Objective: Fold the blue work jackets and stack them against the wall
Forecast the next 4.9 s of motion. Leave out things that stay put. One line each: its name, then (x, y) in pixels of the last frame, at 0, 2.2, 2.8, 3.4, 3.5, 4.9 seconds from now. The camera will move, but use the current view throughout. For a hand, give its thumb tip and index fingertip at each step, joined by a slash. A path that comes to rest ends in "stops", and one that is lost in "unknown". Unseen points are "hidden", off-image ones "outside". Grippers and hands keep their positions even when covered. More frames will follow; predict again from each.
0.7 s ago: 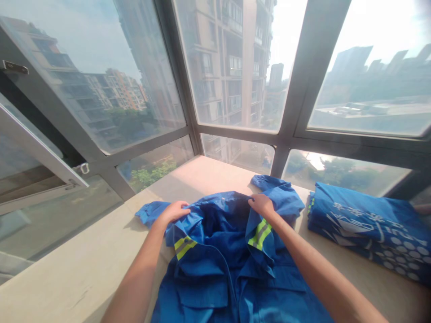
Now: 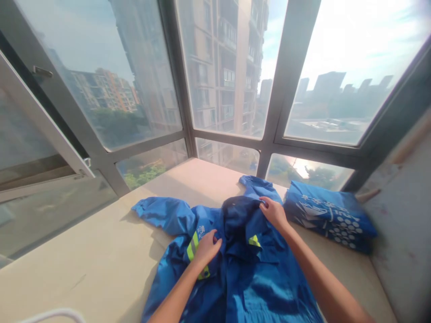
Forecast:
blue work jacket with reflective stripes: (227, 269) (215, 224) (219, 229) (219, 218) (221, 218) (223, 220)
left hand: (218, 238)/(218, 231) (209, 201)/(208, 195) (213, 266)/(214, 247) (216, 262)/(220, 251) (219, 261)/(224, 252) (219, 253)/(223, 251)

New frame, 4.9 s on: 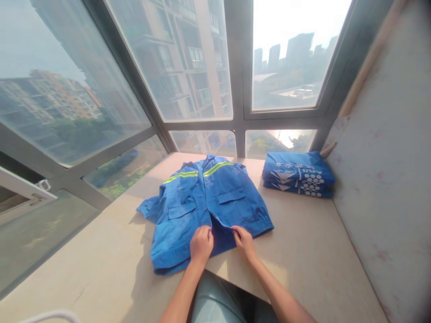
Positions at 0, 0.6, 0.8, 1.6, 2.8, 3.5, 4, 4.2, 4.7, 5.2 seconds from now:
blue work jacket with reflective stripes: (207, 205) (209, 205) (208, 205) (207, 207) (210, 212) (212, 213) (213, 214) (214, 217) (217, 219) (218, 220)
left hand: (209, 234)/(213, 231) (215, 253)/(221, 250) (216, 254)/(220, 250) (211, 242)/(213, 230) (215, 263)/(221, 261) (220, 265)/(226, 254) (221, 248)/(225, 237) (224, 249)/(225, 236) (228, 256)/(234, 249) (228, 263)/(232, 249)
right hand: (236, 231)/(230, 228) (234, 239)/(225, 232) (227, 243)/(220, 237) unknown

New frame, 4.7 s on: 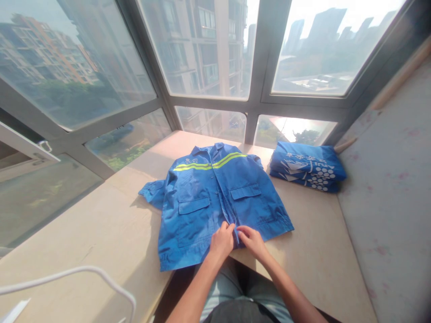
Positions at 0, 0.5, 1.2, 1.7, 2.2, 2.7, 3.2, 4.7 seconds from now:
left hand: (229, 233)/(235, 228) (229, 239)/(233, 228) (221, 213)/(223, 207) (221, 214)/(223, 214) (222, 214)/(226, 215) (222, 212)/(223, 213) stops
right hand: (241, 233)/(235, 231) (227, 216)/(224, 214) (230, 216)/(225, 213) (229, 215)/(225, 213) (229, 216)/(225, 213) (228, 216)/(222, 214) (226, 213)/(223, 213) (224, 215)/(223, 217)

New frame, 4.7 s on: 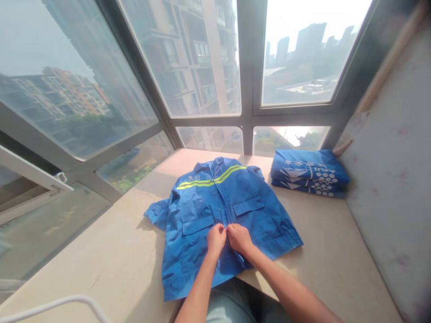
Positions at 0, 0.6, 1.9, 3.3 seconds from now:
left hand: (225, 229)/(225, 231) (228, 227)/(225, 231) (224, 244)/(226, 234) (223, 219)/(225, 218)
right hand: (229, 231)/(229, 233) (230, 229)/(229, 232) (242, 244)/(236, 240) (235, 222)/(230, 222)

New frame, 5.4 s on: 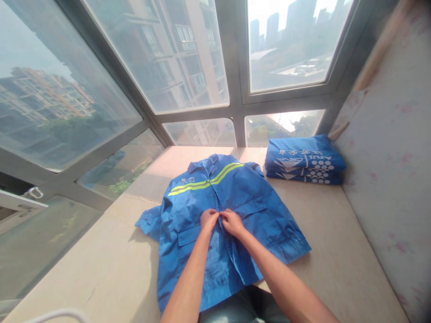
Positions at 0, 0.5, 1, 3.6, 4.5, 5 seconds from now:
right hand: (225, 218)/(217, 216) (224, 217)/(219, 215) (219, 213)/(218, 214) (222, 212)/(223, 214) (218, 203)/(216, 204) (217, 202)/(218, 200)

